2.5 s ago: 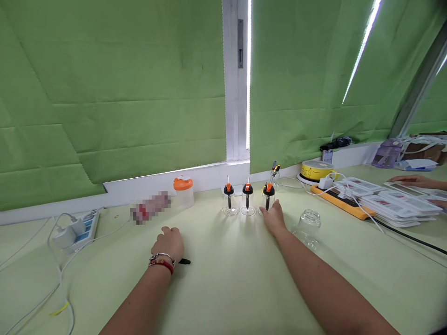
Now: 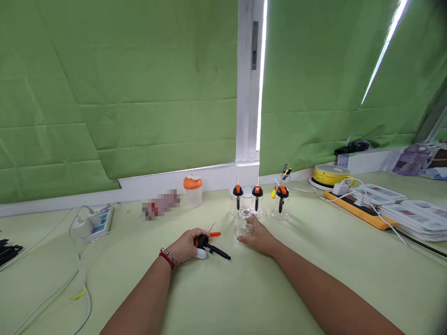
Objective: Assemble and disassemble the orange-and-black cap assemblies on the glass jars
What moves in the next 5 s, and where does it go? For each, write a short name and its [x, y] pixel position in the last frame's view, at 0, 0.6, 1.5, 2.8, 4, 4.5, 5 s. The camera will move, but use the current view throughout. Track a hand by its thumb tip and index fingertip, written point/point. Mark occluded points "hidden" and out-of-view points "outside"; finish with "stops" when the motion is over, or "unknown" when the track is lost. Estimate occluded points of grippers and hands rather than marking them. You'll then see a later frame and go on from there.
orange-and-black spout cap: [203, 242] [198, 232] [198, 232] [210, 233] stops
clear glass jar: [244, 225] [248, 221] [239, 227] [231, 234] [231, 234] [232, 235] [233, 238]
left hand: [208, 256]/[211, 240] [207, 242]/[201, 229] [209, 240]/[202, 230] [223, 243]/[214, 231] [220, 242]/[216, 229] [222, 245]/[218, 230] [221, 248]/[219, 231]
right hand: [240, 238]/[243, 214] [261, 230]/[249, 208] [253, 234]/[239, 213] [240, 243]/[230, 220] [243, 248]/[236, 217] [244, 244]/[236, 218] [243, 225]/[241, 236]

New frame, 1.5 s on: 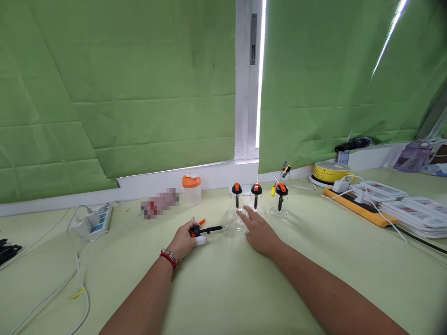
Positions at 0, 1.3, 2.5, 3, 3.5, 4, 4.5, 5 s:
orange-and-black spout cap: [196, 231] [207, 233] stops
clear glass jar: [237, 226] [229, 233] stops
left hand: [208, 239]/[201, 228] [221, 242]/[213, 230] [218, 241]/[215, 228] [220, 244]/[216, 229] stops
right hand: [252, 233]/[238, 212] [238, 242]/[228, 219] [242, 246]/[235, 216] [243, 243]/[235, 217] [242, 224]/[239, 234] [243, 227]/[237, 218] [242, 221]/[239, 234] [243, 234]/[237, 222]

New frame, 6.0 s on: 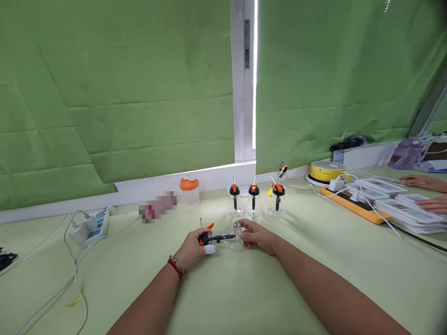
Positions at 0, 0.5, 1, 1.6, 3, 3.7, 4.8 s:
right hand: [240, 235]/[235, 227] [239, 224]/[236, 231] [238, 231]/[235, 227] [239, 222]/[237, 233] [238, 231]/[234, 227] [240, 234]/[234, 224] [239, 228]/[235, 231]

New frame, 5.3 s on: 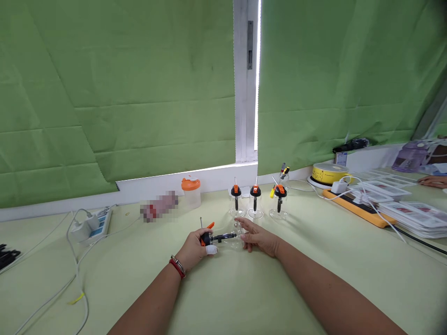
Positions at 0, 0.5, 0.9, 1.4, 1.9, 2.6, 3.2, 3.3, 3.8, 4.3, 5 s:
right hand: [241, 235]/[235, 222] [240, 225]/[236, 233] [241, 236]/[236, 225] [241, 228]/[236, 226] [240, 225]/[236, 233] [240, 226]/[238, 236] [239, 231]/[234, 225] [239, 228]/[234, 228] [239, 230]/[233, 223] [237, 228]/[233, 228] [237, 226]/[235, 231]

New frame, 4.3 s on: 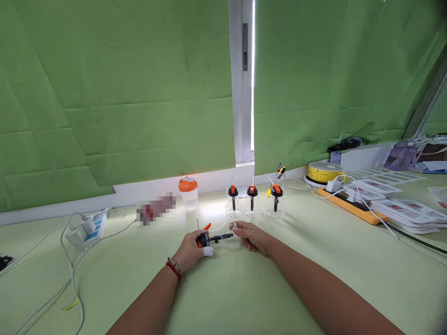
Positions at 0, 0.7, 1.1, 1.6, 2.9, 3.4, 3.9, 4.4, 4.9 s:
orange-and-black spout cap: [203, 239] [203, 240] [204, 222] [215, 225] [214, 229] [207, 239] [205, 240] [205, 241] [200, 238]
clear glass jar: [226, 237] [226, 237] [223, 236] [218, 249] [213, 265] [207, 272] [204, 273] [203, 271] [204, 264]
left hand: [215, 252]/[211, 235] [217, 252]/[213, 235] [211, 236]/[198, 211] [223, 247]/[223, 230] [222, 247]/[220, 235] [215, 237]/[211, 235] [209, 236]/[207, 236] [210, 234]/[207, 235] [205, 231]/[202, 232]
right hand: [234, 229]/[230, 229] [234, 227]/[232, 232] [232, 247]/[230, 230] [220, 267]/[223, 242] [243, 214]/[249, 230] [236, 223]/[238, 231] [229, 230]/[232, 232] [229, 230]/[232, 233] [233, 237]/[234, 237]

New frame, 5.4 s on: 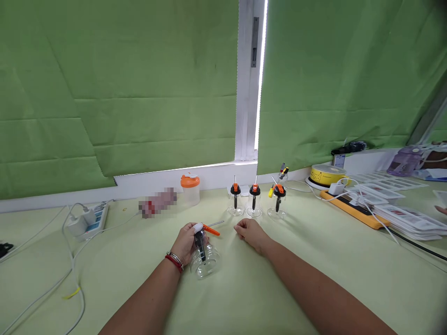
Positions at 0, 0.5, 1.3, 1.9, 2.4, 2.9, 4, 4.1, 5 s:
orange-and-black spout cap: [199, 233] [199, 232] [199, 233] [199, 233] [200, 233] [195, 224] [198, 231] [200, 233] [197, 236]
clear glass jar: [204, 257] [204, 257] [204, 257] [204, 257] [204, 258] [218, 234] [220, 228] [222, 232] [220, 237]
left hand: [204, 225]/[201, 227] [205, 225]/[203, 227] [206, 225]/[202, 227] [206, 224]/[202, 227] [205, 225]/[202, 227] [196, 217]/[197, 216] [202, 218]/[198, 229] [203, 219]/[199, 230] [204, 223]/[200, 236]
right hand: [236, 229]/[237, 230] [235, 228]/[236, 230] [233, 235]/[230, 236] [232, 235]/[229, 238] [233, 235]/[229, 238] [239, 218]/[228, 222] [233, 242]/[229, 211] [234, 232]/[231, 210] [234, 245]/[218, 246]

